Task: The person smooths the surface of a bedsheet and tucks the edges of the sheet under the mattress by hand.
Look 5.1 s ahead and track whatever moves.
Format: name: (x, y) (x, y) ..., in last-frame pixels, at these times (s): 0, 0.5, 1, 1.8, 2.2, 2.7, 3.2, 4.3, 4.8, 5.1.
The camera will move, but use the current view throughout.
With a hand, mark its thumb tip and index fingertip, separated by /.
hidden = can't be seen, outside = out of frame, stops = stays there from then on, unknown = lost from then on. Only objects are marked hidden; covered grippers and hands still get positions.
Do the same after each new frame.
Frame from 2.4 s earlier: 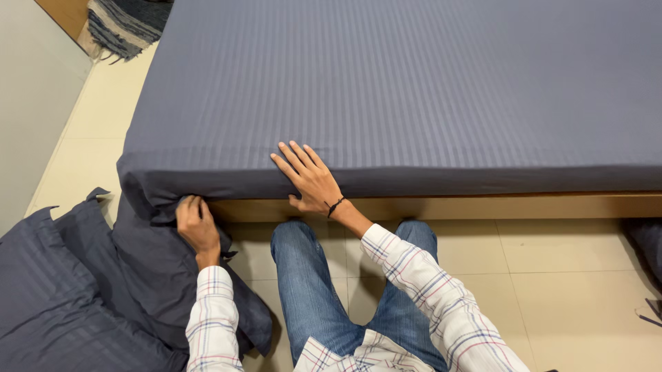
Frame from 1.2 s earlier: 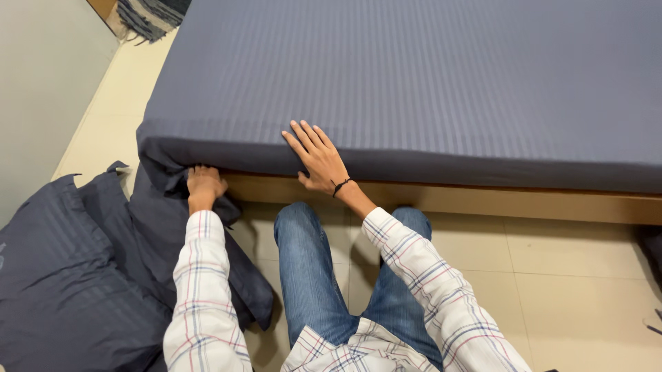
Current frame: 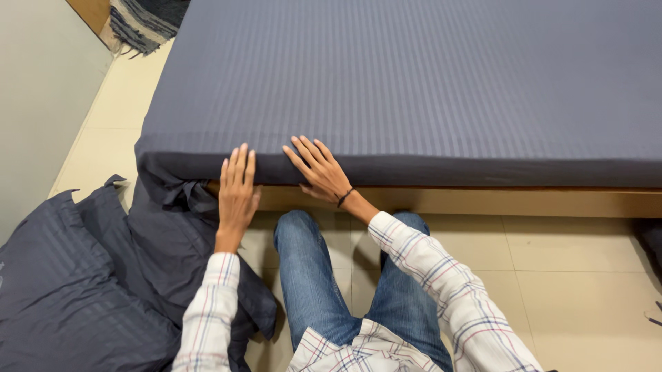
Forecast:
grey-blue striped bedsheet: (388, 89) (413, 81) (404, 59) (410, 56) (426, 51) (422, 45) (431, 47) (436, 45) (432, 47) (426, 49)
left hand: (255, 187)/(252, 152) (271, 196)/(271, 156) (335, 151)/(317, 112) (324, 143)/(301, 111) (409, 124)/(405, 101) (406, 173)/(416, 113) (386, 180)/(402, 134) (354, 202)/(362, 180) (380, 199)/(366, 176) (388, 189)/(386, 181)
right hand: (302, 186)/(286, 147) (357, 196)/(347, 185) (350, 153)/(352, 116) (424, 147)/(430, 112) (429, 123)/(429, 96) (548, 113)/(591, 98) (529, 110)/(553, 96) (397, 176)/(402, 137) (392, 176)/(399, 139) (402, 182)/(411, 146)

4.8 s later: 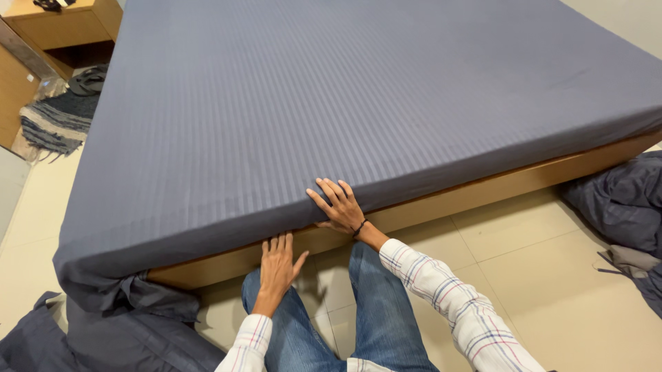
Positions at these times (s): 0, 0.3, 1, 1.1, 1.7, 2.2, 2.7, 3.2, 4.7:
grey-blue striped bedsheet: (321, 103) (313, 107) (320, 113) (322, 113) (331, 104) (337, 101) (342, 102) (362, 89) (435, 56)
left hand: (306, 251)/(288, 230) (311, 239)/(308, 232) (325, 228)/(335, 185) (325, 228)/(335, 186) (346, 217)/(352, 167) (352, 214)/(349, 167) (356, 207)/(366, 159) (369, 202)/(367, 166) (469, 198)/(469, 148)
right hand: (314, 224)/(309, 190) (319, 232)/(317, 196) (383, 215)/(367, 177) (389, 217)/(369, 180) (389, 193)/(393, 156) (444, 186)/(455, 139) (455, 182)/(451, 143) (429, 183)/(430, 146) (497, 148)/(496, 123)

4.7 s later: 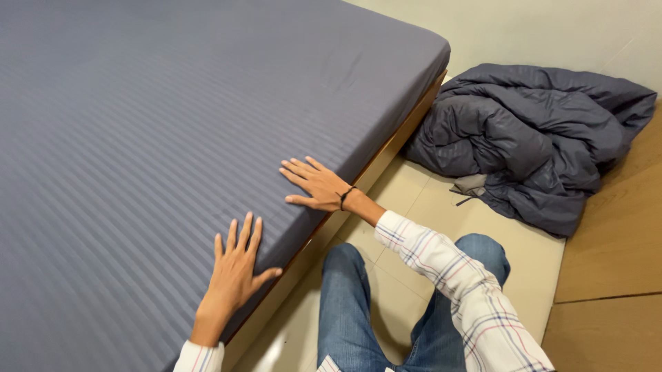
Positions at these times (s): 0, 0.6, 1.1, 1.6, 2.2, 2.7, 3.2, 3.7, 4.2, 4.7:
grey-blue striped bedsheet: (160, 139) (147, 156) (143, 160) (160, 154) (220, 130) (242, 120) (251, 122) (249, 123) (246, 118) (240, 119)
left hand: (281, 270)/(258, 217) (244, 274)/(219, 218) (230, 298)/(205, 243) (230, 289)/(196, 249) (334, 215)/(346, 170) (377, 205)/(389, 183) (380, 211)/(395, 189) (380, 210)/(397, 188) (390, 224)/(391, 187) (386, 230)/(397, 201)
right hand: (290, 199)/(284, 166) (288, 162)/(292, 135) (306, 125)/(320, 100) (286, 152)/(295, 124) (411, 128)/(421, 111) (422, 157)/(438, 133) (432, 149)/(432, 140) (434, 135)/(434, 132) (427, 150)/(423, 140) (432, 156)/(435, 151)

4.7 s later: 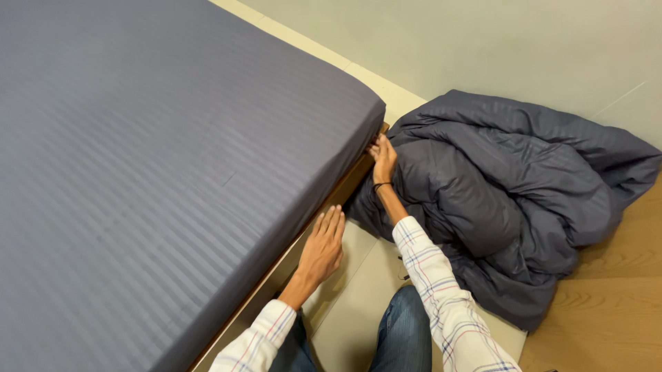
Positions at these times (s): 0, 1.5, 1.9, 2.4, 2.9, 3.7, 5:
grey-blue striped bedsheet: (145, 160) (54, 225) (16, 255) (6, 261) outside (2, 265) outside
left hand: (333, 245)/(337, 212) (275, 252)/(259, 207) (257, 283)/(244, 245) (184, 270)/(155, 238) (181, 280)/(149, 250) (181, 287)/(155, 255) (210, 305)/(173, 262)
right hand: (375, 140)/(378, 132) (287, 121)/(293, 100) (226, 206)/(215, 173) (180, 237)/(168, 203) (222, 156)/(233, 119) (315, 99)/(342, 75) (183, 259)/(161, 219)

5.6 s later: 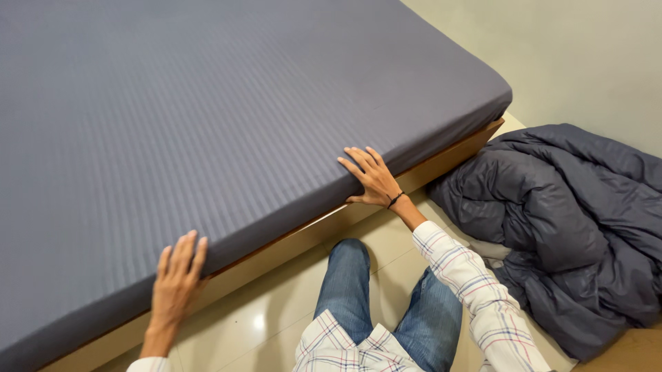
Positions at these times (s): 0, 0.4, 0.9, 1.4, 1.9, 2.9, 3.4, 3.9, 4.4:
grey-blue striped bedsheet: (197, 129) (203, 129) (200, 124) (212, 123) (232, 108) (270, 110) (271, 109) (272, 111) (268, 113)
left hand: (200, 273)/(203, 237) (211, 274)/(179, 246) (253, 248)/(239, 198) (293, 238)/(281, 182) (275, 256)/(270, 196) (235, 283)/(225, 227) (233, 287)/(222, 232) (236, 288)/(222, 230) (244, 290)/(231, 233)
right hand: (348, 202)/(340, 158) (312, 212)/(308, 172) (351, 176)/(349, 152) (332, 161)/(333, 137) (428, 133)/(427, 115) (478, 158)/(478, 149) (491, 141)/(483, 137) (483, 147)/(479, 144) (478, 163)/(477, 152)

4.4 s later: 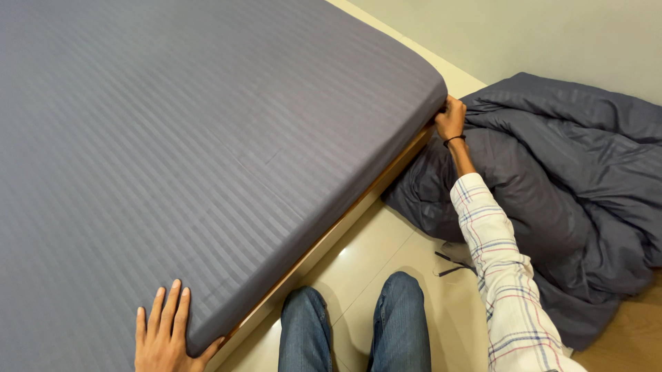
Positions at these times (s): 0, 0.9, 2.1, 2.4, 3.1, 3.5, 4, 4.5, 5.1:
grey-blue striped bedsheet: (176, 145) (164, 158) (133, 165) (137, 168) (125, 172) (112, 177) (107, 193) (106, 190) (131, 157)
left hand: (221, 338)/(183, 290) (268, 306)/(289, 277) (290, 249)/(296, 224) (265, 274)/(276, 246) (198, 305)/(206, 281) (175, 309)/(150, 290) (121, 371)/(54, 344) (63, 369)/outside (159, 265)/(123, 242)
right hand: (438, 109)/(434, 98) (397, 126)/(424, 109) (355, 134)/(385, 116) (297, 186)/(308, 150) (239, 259)/(212, 260) (207, 298)/(186, 305) (195, 292)/(143, 256) (240, 208)/(244, 168) (303, 128)/(311, 89)

